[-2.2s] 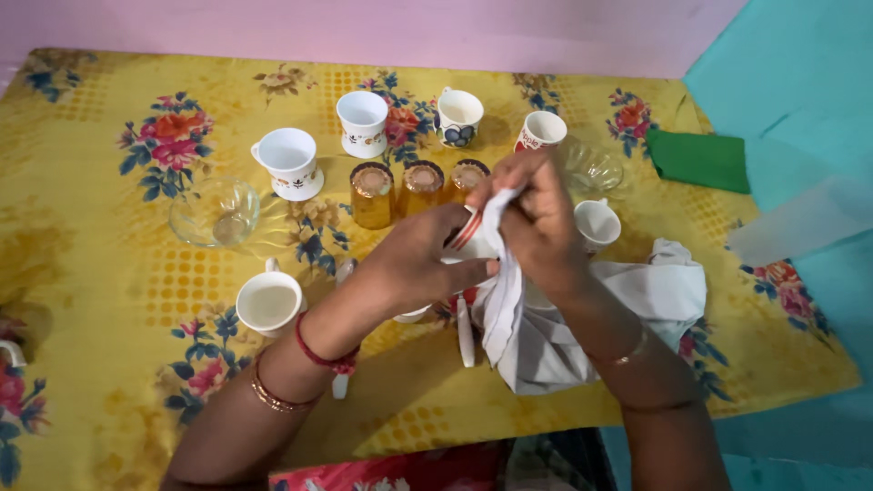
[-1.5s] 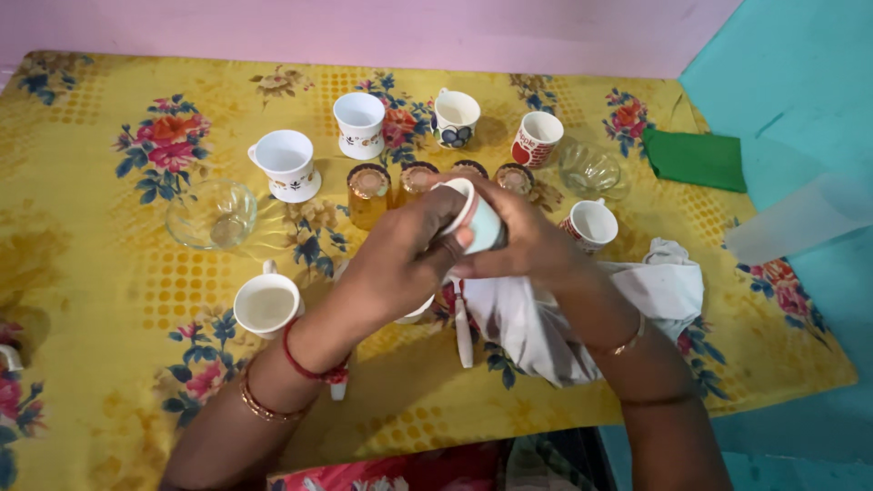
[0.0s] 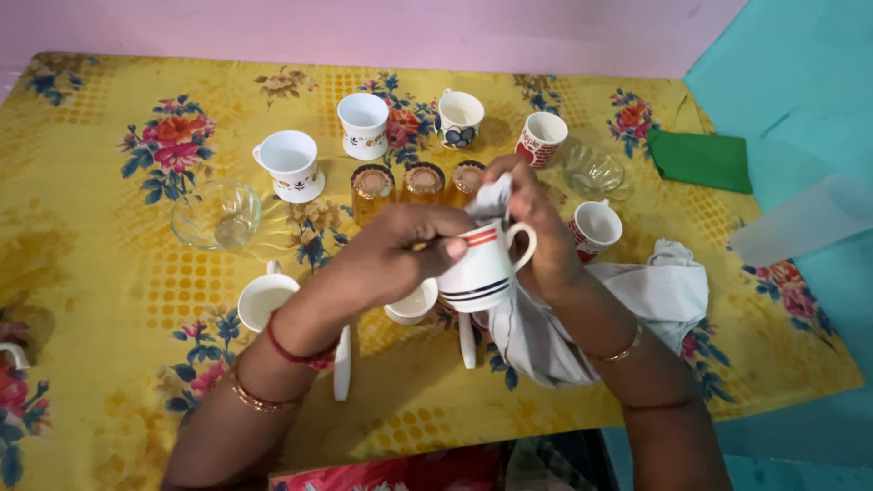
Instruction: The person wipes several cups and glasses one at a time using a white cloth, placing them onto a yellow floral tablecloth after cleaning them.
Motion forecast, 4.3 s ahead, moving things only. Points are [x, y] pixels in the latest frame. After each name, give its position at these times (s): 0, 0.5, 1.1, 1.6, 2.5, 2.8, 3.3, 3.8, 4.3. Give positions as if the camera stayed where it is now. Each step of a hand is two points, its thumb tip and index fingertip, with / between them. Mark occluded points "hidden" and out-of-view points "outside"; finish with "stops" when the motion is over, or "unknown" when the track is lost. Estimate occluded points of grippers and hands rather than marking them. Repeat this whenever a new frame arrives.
white mug with orange and black stripes: [475, 267] [465, 248] [443, 238] [476, 262] [444, 226] [441, 225] [433, 223] [445, 229] [440, 219]
white cloth: [580, 314] [587, 319] [599, 314] [581, 312] [586, 316] [599, 316] [599, 314] [587, 315] [593, 311]
left hand: [466, 243]/[471, 245] [450, 194]/[447, 173] [430, 176]/[431, 168] [475, 237]/[458, 242] [410, 163]/[445, 196] [391, 151]/[449, 187] [387, 146]/[445, 176] [387, 144]/[444, 182] [416, 158]/[439, 205]
right hand: [526, 193]/[507, 174] [484, 309]/[461, 228] [425, 270]/[440, 249] [535, 155]/[505, 190] [464, 217]/[445, 196] [471, 230]/[448, 192] [452, 241]/[429, 214] [463, 217]/[435, 189] [449, 225]/[442, 167]

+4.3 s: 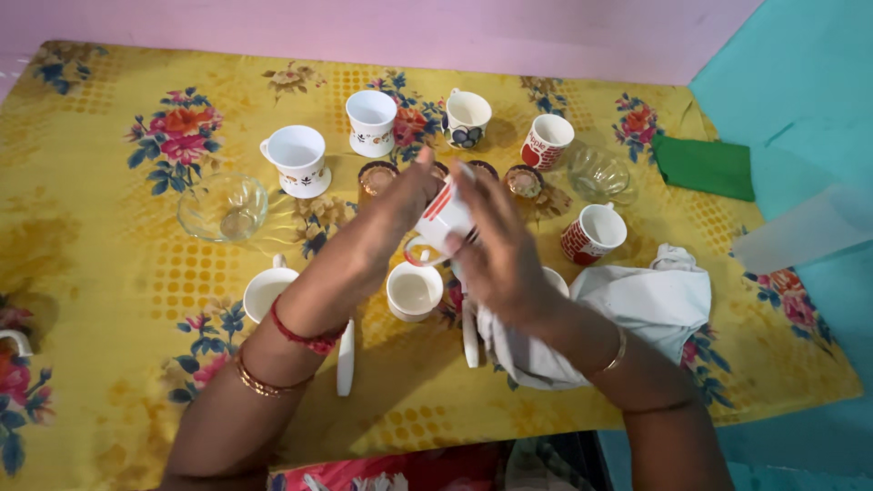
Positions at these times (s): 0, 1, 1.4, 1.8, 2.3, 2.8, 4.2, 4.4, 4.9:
white mug with orange and black stripes: [447, 221] [479, 224] [497, 252] [482, 269] [454, 244] [458, 214] [448, 230] [449, 226] [441, 226]
white cloth: [597, 316] [597, 317] [576, 306] [581, 318] [594, 318] [589, 319] [581, 317] [602, 329] [591, 324]
left hand: [426, 160]/[447, 207] [472, 217]/[486, 226] [476, 254]/[477, 246] [445, 273]/[487, 260] [437, 210]/[431, 225] [478, 206]/[470, 167] [428, 161]/[453, 218] [429, 162]/[448, 226] [430, 175]/[430, 180]
right hand: [456, 227]/[450, 170] [491, 247]/[479, 195] [598, 163]/[564, 177] [529, 184]/[511, 209] [535, 223]/[489, 203] [476, 234]/[456, 208] [550, 221]/[563, 211] [485, 248]/[482, 245] [450, 278]/[438, 245]

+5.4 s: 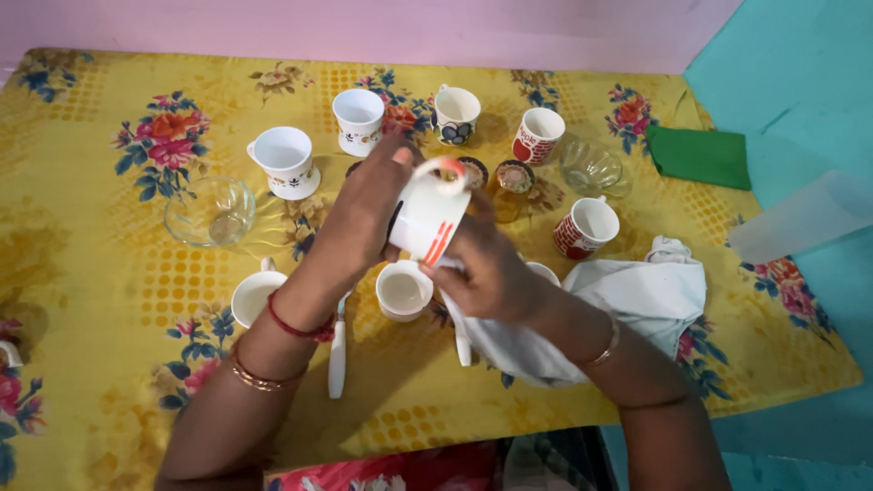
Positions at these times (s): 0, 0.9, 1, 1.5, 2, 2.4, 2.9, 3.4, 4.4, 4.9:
white mug with orange and black stripes: [428, 218] [430, 230] [436, 227] [436, 237] [441, 231] [442, 229] [439, 254] [453, 235] [450, 230] [483, 252]
left hand: [401, 153]/[417, 167] [414, 167]/[430, 208] [415, 162]/[430, 206] [418, 176]/[431, 205] [418, 183]/[431, 195] [421, 180]/[430, 200] [430, 213]/[441, 203] [435, 198]/[440, 193] [457, 255]/[448, 244] [469, 240]/[467, 247]
right hand: [435, 258]/[420, 212] [425, 270]/[420, 246] [424, 271]/[422, 242] [418, 267]/[416, 245] [424, 272]/[426, 253] [421, 271]/[420, 252] [419, 288]/[415, 268] [425, 268]/[430, 253] [441, 283]/[428, 189] [497, 249]/[494, 199]

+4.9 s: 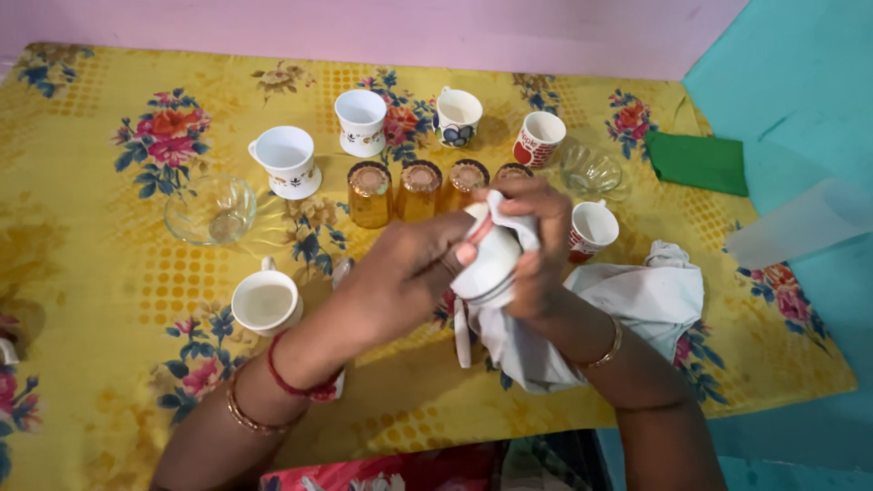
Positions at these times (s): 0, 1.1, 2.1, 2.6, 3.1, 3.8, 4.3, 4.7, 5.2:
white mug with orange and black stripes: [486, 259] [462, 228] [456, 243] [450, 226] [462, 242] [443, 257] [428, 243] [425, 251] [444, 225]
white cloth: [587, 314] [592, 313] [559, 306] [577, 317] [578, 322] [570, 322] [591, 312] [601, 315] [583, 315]
left hand: [473, 247]/[470, 254] [440, 187]/[438, 170] [455, 213]/[434, 231] [465, 242]/[454, 243] [445, 197]/[466, 212] [433, 186]/[434, 211] [426, 173]/[443, 206] [408, 169]/[425, 195] [427, 189]/[444, 178]
right hand: [501, 258]/[499, 206] [448, 271]/[436, 241] [513, 163]/[495, 182] [433, 271]/[451, 166] [502, 228]/[473, 194] [483, 214]/[451, 230] [410, 289]/[410, 252] [425, 280]/[409, 271] [437, 279]/[424, 240]

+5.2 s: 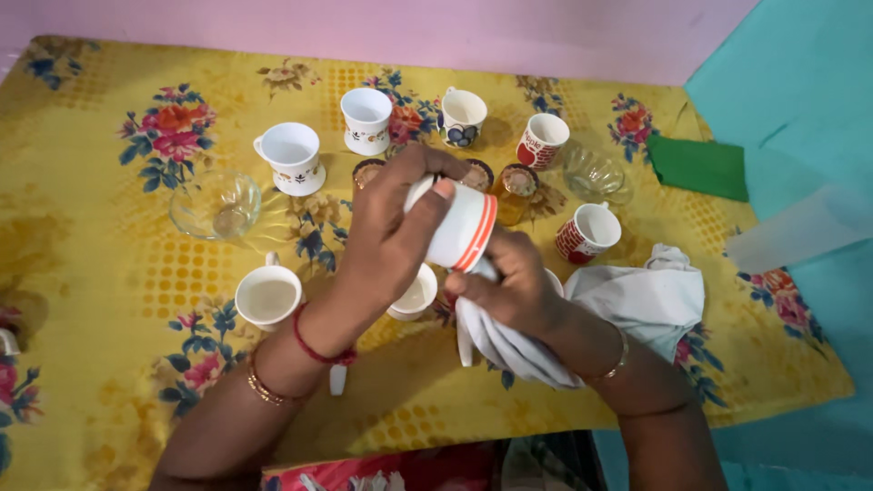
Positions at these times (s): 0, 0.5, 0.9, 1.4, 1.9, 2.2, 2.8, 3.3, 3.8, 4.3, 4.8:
white mug with orange and black stripes: [454, 225] [459, 231] [488, 236] [491, 209] [481, 219] [464, 232] [405, 252] [434, 263] [422, 268] [410, 267] [412, 264]
white cloth: [589, 316] [588, 318] [559, 299] [565, 310] [575, 317] [571, 312] [615, 311] [593, 310] [590, 316] [598, 310] [599, 295]
left hand: [440, 189]/[456, 178] [445, 188]/[470, 185] [476, 220]/[479, 234] [466, 216]/[482, 206] [472, 272]/[485, 218] [444, 274]/[443, 250] [385, 249]/[410, 252] [423, 280]/[419, 284] [410, 283]/[411, 277] [404, 276]/[406, 280] [409, 283]/[415, 272]
right hand: [445, 279]/[433, 240] [450, 284]/[450, 267] [570, 158]/[550, 163] [521, 165]/[512, 163] [532, 186]/[489, 162] [497, 183]/[488, 182] [395, 276]/[399, 210] [424, 300]/[414, 227] [409, 332]/[386, 270] [393, 298]/[404, 214] [403, 292]/[400, 211]

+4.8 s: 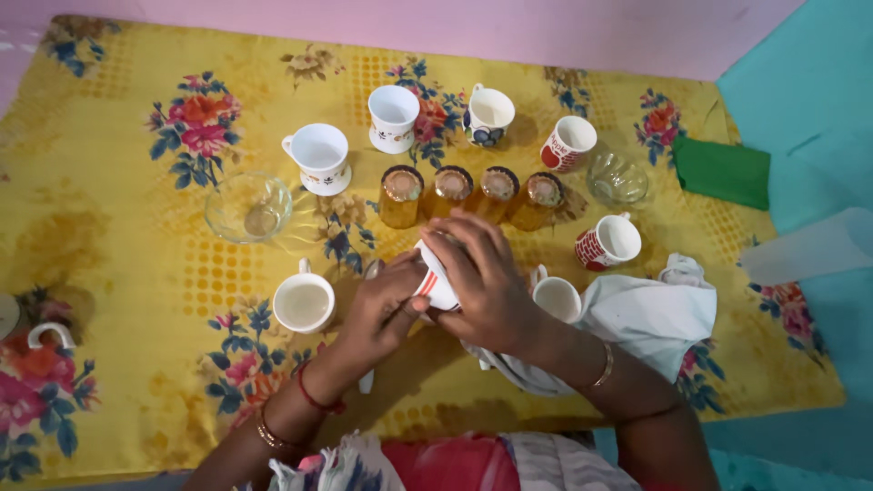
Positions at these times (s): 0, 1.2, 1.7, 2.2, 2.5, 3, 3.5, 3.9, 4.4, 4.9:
white mug with orange and black stripes: [436, 280] [456, 274] [452, 268] [463, 260] [449, 275] [453, 285] [463, 249] [455, 277] [466, 288] [443, 227]
white cloth: [625, 325] [589, 317] [598, 321] [607, 325] [619, 330] [620, 332] [616, 328] [620, 327] [595, 328] [613, 325]
left hand: [433, 300]/[438, 287] [442, 310]/[455, 298] [464, 315]/[428, 220] [465, 301]/[461, 227] [429, 220]/[440, 225] [439, 237]/[448, 240] [434, 230]/[437, 212] [447, 228]/[455, 214] [461, 274]/[458, 271] [446, 253]/[446, 227]
right hand: [426, 304]/[427, 229] [541, 238]/[521, 227] [505, 260]/[500, 239] [496, 272]/[457, 265] [451, 317]/[436, 297] [449, 307]/[436, 289] [468, 299]/[443, 272] [445, 312]/[436, 290] [495, 231]/[472, 252] [438, 272]/[450, 204]

